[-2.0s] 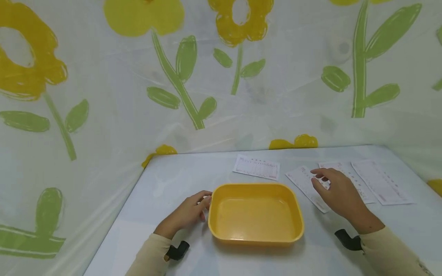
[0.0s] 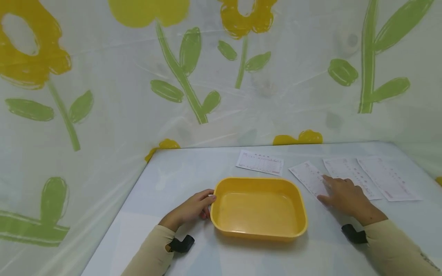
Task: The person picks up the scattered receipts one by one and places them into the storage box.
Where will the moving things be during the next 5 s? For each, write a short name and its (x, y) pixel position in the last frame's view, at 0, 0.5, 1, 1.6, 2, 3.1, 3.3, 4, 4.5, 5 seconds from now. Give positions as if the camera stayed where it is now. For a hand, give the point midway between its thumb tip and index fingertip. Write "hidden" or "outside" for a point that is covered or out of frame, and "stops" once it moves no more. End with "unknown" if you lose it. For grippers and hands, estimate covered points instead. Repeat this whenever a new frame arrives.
white printed receipt: (314, 182) (312, 181) (312, 180) (312, 181) (310, 183) (304, 176) (303, 173) (299, 171) (292, 177) (285, 184)
right hand: (321, 189) (320, 188) (320, 188) (323, 183) (320, 177) (321, 168) (321, 166) (318, 164) (312, 169) (302, 175)

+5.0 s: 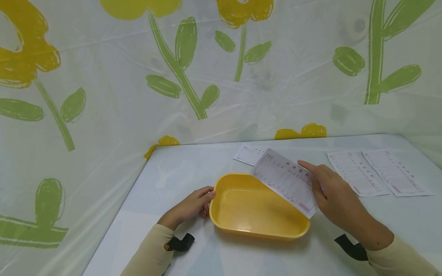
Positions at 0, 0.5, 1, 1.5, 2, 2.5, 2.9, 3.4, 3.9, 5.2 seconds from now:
white printed receipt: (287, 182) (280, 189) (275, 197) (271, 203) (270, 207) (262, 204) (259, 207) (259, 210) (261, 214) (261, 216)
right hand: (305, 173) (297, 179) (289, 187) (282, 194) (276, 198) (268, 193) (266, 203) (266, 202) (264, 204) (264, 209)

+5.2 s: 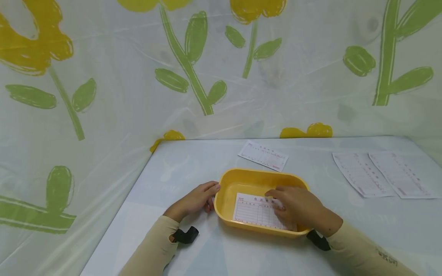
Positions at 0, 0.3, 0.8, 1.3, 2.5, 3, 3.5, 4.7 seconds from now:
right hand: (269, 206) (268, 205) (268, 203) (268, 200) (286, 175) (295, 170) (299, 163) (276, 159)

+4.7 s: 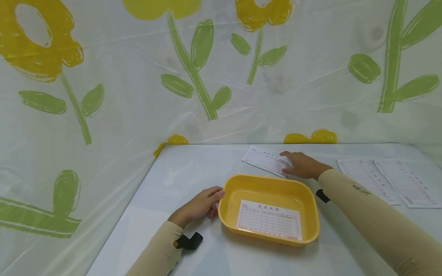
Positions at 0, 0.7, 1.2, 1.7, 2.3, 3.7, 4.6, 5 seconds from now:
white printed receipt: (267, 162) (266, 162) (266, 162) (266, 160) (267, 159) (277, 156) (284, 150) (283, 157)
right hand: (281, 164) (280, 164) (278, 163) (277, 163) (284, 158) (299, 155) (308, 153) (306, 159)

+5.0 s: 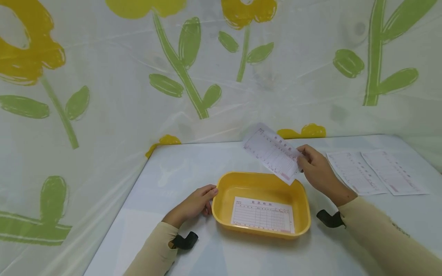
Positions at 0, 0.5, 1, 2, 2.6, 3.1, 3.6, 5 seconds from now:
white printed receipt: (274, 153) (272, 164) (261, 177) (255, 199) (256, 204) stops
right hand: (296, 155) (293, 163) (282, 173) (273, 191) (273, 195) (271, 198) (269, 201) (268, 202)

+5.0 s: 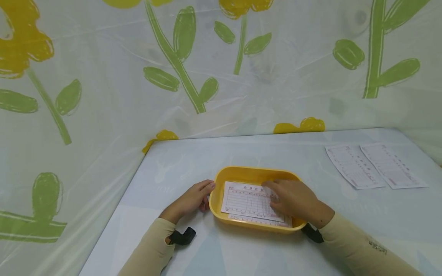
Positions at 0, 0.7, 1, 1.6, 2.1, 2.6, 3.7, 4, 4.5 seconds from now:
right hand: (265, 197) (265, 196) (265, 193) (271, 184) (274, 180) (276, 177) (279, 176) (283, 172) (292, 165)

